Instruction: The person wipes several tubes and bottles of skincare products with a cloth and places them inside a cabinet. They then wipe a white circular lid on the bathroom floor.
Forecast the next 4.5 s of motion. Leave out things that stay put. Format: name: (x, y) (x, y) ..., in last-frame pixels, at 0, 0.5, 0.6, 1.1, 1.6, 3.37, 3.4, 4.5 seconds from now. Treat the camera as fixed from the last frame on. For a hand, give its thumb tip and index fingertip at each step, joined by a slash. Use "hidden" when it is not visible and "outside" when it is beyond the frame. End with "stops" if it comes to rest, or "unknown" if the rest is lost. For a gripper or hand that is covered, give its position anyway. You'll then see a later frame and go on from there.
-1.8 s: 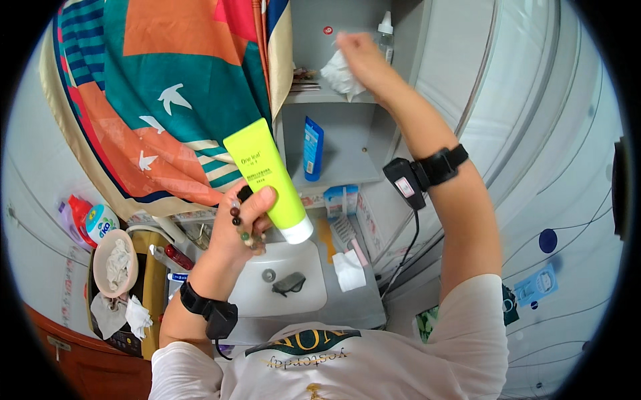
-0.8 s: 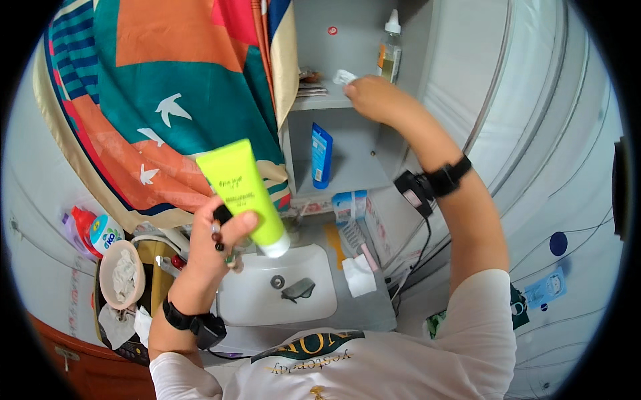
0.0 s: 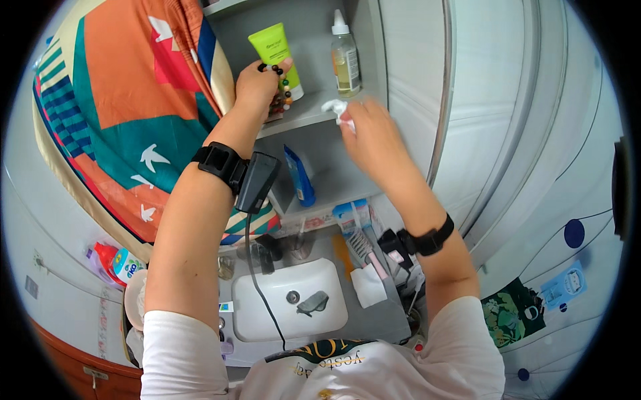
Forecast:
crumpled white wipe: (338, 110) (361, 162) (361, 163) (370, 189) (367, 185) (327, 93) (323, 95) (292, 108)
clear bottle with white nozzle: (345, 58) (345, 58) (345, 58) (345, 58) (333, 56) (232, 191) (235, 189) (226, 146)
multicolored bead bracelet: (279, 85) (277, 90) (278, 91) (325, 82) (322, 80) (208, 247) (210, 245) (203, 204)
left hand: (294, 58)/(285, 70) (292, 70)/(277, 78) (291, 65)/(275, 71) (348, 62)/(323, 72) (340, 59)/(320, 72) (232, 211)/(231, 190) (235, 208)/(233, 187) (221, 158)/(222, 150)
right hand: (349, 125)/(349, 115) (368, 137)/(373, 136) (369, 139)/(374, 138) (377, 172)/(384, 169) (375, 175)/(382, 170) (337, 95)/(330, 95) (335, 98)/(327, 98) (307, 128)/(293, 119)

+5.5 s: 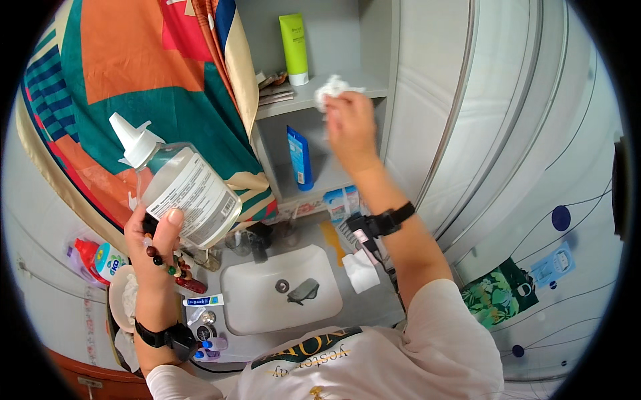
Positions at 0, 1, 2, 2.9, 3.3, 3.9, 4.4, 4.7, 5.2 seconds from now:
crumpled white wipe: (333, 91) (359, 88) (379, 161) (335, 212) (316, 209) (341, 105) (341, 101) (332, 107) (308, 295)
clear bottle with white nozzle: (183, 190) (305, 56) (350, 48) (353, 47) stops
blue tube: (299, 158) (299, 158) (299, 158) (299, 158) (306, 148) (325, 38) (325, 38) (324, 46) (324, 46)
multicolored bead bracelet: (163, 262) (295, 91) (345, 74) (265, 237) (241, 268) (239, 275) (251, 269) (246, 273) (273, 262)
black hair ties: (150, 224) (274, 65) hidden (262, 211) (248, 249) (257, 253) (270, 246) (260, 246) (291, 240)
left hand: (174, 210)/(169, 187) (312, 54)/(296, 66) (337, 53)/(324, 53) (259, 175)/(273, 189) (241, 215)/(254, 228) (255, 224)/(268, 236) (265, 218)/(279, 229) (250, 216)/(267, 225) (283, 223)/(292, 226)
right hand: (329, 110)/(328, 99) (369, 99)/(363, 90) (393, 171)/(387, 157) (303, 176)/(322, 159) (295, 174)/(314, 165) (313, 65)/(335, 66) (312, 70)/(335, 64) (307, 61)/(332, 57) (290, 274)/(297, 262)

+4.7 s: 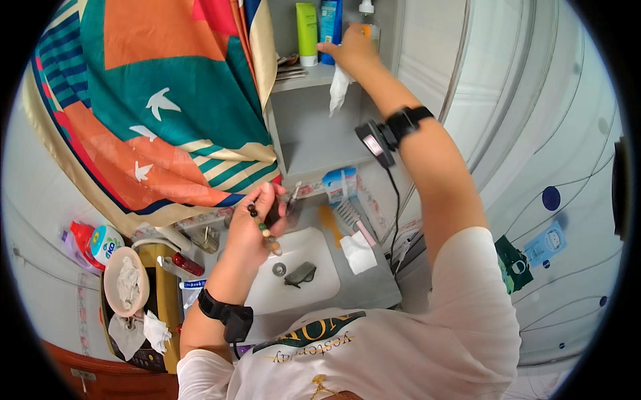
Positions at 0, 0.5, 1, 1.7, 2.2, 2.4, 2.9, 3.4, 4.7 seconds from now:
crumpled white wipe: (340, 89) (315, 265) (343, 242) (334, 153) (343, 166) (324, 169) (329, 253) (321, 302) (242, 336)
multicolored bead bracelet: (263, 228) (285, 225) (311, 231) (319, 138) (322, 149) (295, 152) stops
black hair ties: (271, 211) (297, 211) (309, 233) (291, 233) (295, 230) (284, 236) (283, 280) (259, 325) (217, 341)
left hand: (263, 180)/(279, 191) (291, 194)/(299, 198) (292, 208)/(314, 210) (288, 226)/(299, 223) (290, 226)/(296, 227) (280, 232)/(286, 232) (280, 282)/(284, 274) (259, 326)/(256, 317) (217, 336)/(205, 330)
right hand: (319, 46)/(341, 43) (298, 243)/(304, 232) (328, 199)/(320, 207) (331, 125)/(329, 133) (324, 140)/(329, 144) (313, 143)/(313, 145) (302, 225)/(300, 226) (294, 290)/(295, 288) (223, 331)/(216, 319)

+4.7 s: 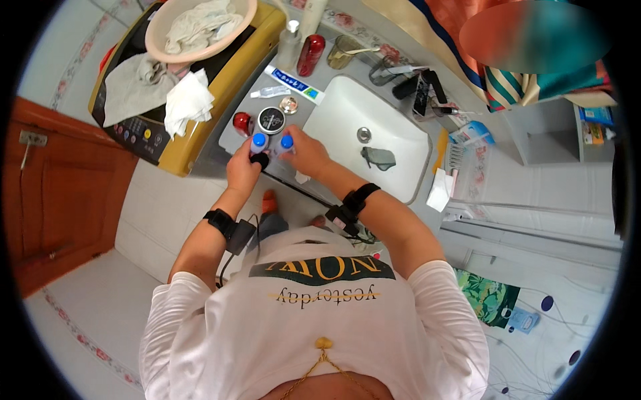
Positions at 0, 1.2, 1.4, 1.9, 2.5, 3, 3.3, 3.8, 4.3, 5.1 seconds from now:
crumpled white wipe: (302, 176) (519, 153) (515, 145) (516, 154) (500, 154) (497, 194) (503, 158) (504, 148) (499, 147) (464, 177)
black hair ties: (259, 160) (403, 174) (397, 172) (409, 174) (471, 163) (505, 153) (507, 145) (477, 172) (444, 176) (236, 148)
purple bottle with blue cap: (284, 144) (537, 140) (536, 133) (542, 136) stops
purple bottle with blue cap: (259, 144) (434, 166) (427, 163) (437, 163) (493, 157) (517, 145) (531, 124) (533, 127) (530, 118) (538, 127)
left hand: (265, 155)/(254, 138) (417, 177)/(422, 160) (410, 175)/(413, 158) (420, 175)/(425, 159) (481, 170)/(481, 154) (515, 161)/(517, 142) (517, 148)/(522, 124) (483, 174)/(494, 151) (454, 172)/(463, 152) (244, 146)/(242, 136)
right hand: (283, 155)/(287, 136) (537, 129)/(541, 137) (533, 123)/(539, 132) (533, 137)/(550, 135) (520, 135)/(523, 133) (501, 162)/(507, 140) (520, 136)/(527, 131) (523, 128)/(530, 138) (519, 125)/(520, 122) (486, 150)/(488, 144)

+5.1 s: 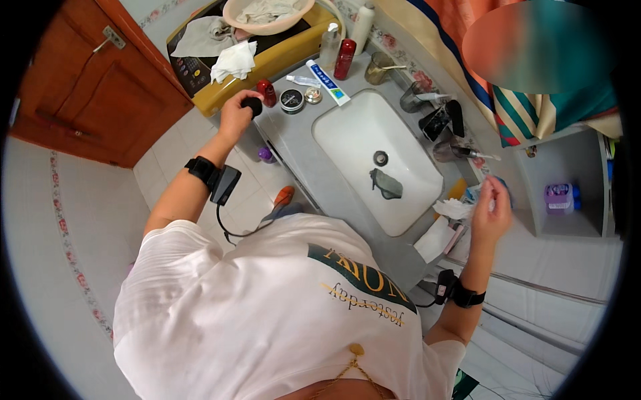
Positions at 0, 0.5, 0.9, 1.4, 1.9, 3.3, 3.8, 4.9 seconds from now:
crumpled white wipe: (454, 209) (404, 152) (370, 119) (338, 92) (413, 136) (536, 210) (528, 201) (515, 193)
multicolored bead bracelet: (531, 151) hidden hidden hidden hidden hidden hidden (484, 227)
black hair ties: (251, 106) (266, 111) (265, 111) (232, 111) (291, 108) (538, 169) (527, 169) (483, 206)
short red bottle: (266, 93) (266, 96) (265, 96) (237, 92) (309, 90) (547, 156) (545, 153) (544, 145)
tall red bottle: (345, 59) (345, 59) (345, 59) (351, 61) (411, 114) (570, 196) (570, 185) (569, 171)
left hand: (258, 107)/(261, 99) (275, 107)/(263, 88) (271, 104)/(265, 98) (244, 105)/(243, 89) (309, 111)/(316, 96) (546, 170)/(540, 152) (534, 168)/(538, 134) (487, 204)/(490, 203)
right hand: (487, 183)/(491, 177) (385, 137)/(390, 129) (345, 80)/(360, 77) (342, 69)/(356, 69) (393, 124)/(414, 115) (559, 183)/(561, 192) (554, 175)/(559, 185) (533, 160)/(548, 175)

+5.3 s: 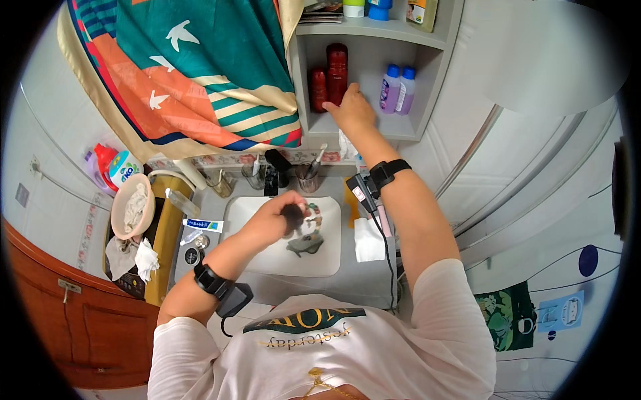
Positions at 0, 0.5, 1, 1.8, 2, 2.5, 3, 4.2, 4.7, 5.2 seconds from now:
crumpled white wipe: (347, 146) (348, 144) (358, 139) (342, 273) (333, 289) (309, 263) hidden (368, 133) (364, 152) (310, 195)
multicolored bead bracelet: (309, 222) (254, 221) (225, 242) hidden hidden hidden hidden hidden hidden hidden
black hair ties: (292, 216) (237, 227) (210, 242) (191, 209) (194, 208) (183, 209) (225, 241) (226, 251) (229, 258) (223, 281)
clear pump bottle: (182, 202) (182, 202) (182, 202) (188, 200) (190, 199) (179, 199) (238, 221) (373, 76) (363, 80) (363, 80)
left hand: (300, 211)/(303, 208) (245, 216)/(250, 218) (209, 228)/(218, 232) (194, 203)/(178, 194) (197, 202)/(187, 195) (186, 203)/(180, 192) (238, 241)/(241, 220) (240, 242)/(238, 220) (242, 249)/(242, 232) (228, 274)/(228, 280)
right hand: (326, 105)/(352, 94) (327, 101)/(350, 89) (336, 98)/(364, 83) (347, 231)/(359, 213) (340, 249)/(354, 231) (294, 262)/(305, 246) (239, 257)/(259, 227) (360, 95)/(387, 77) (363, 112)/(367, 109) (295, 160)/(303, 157)

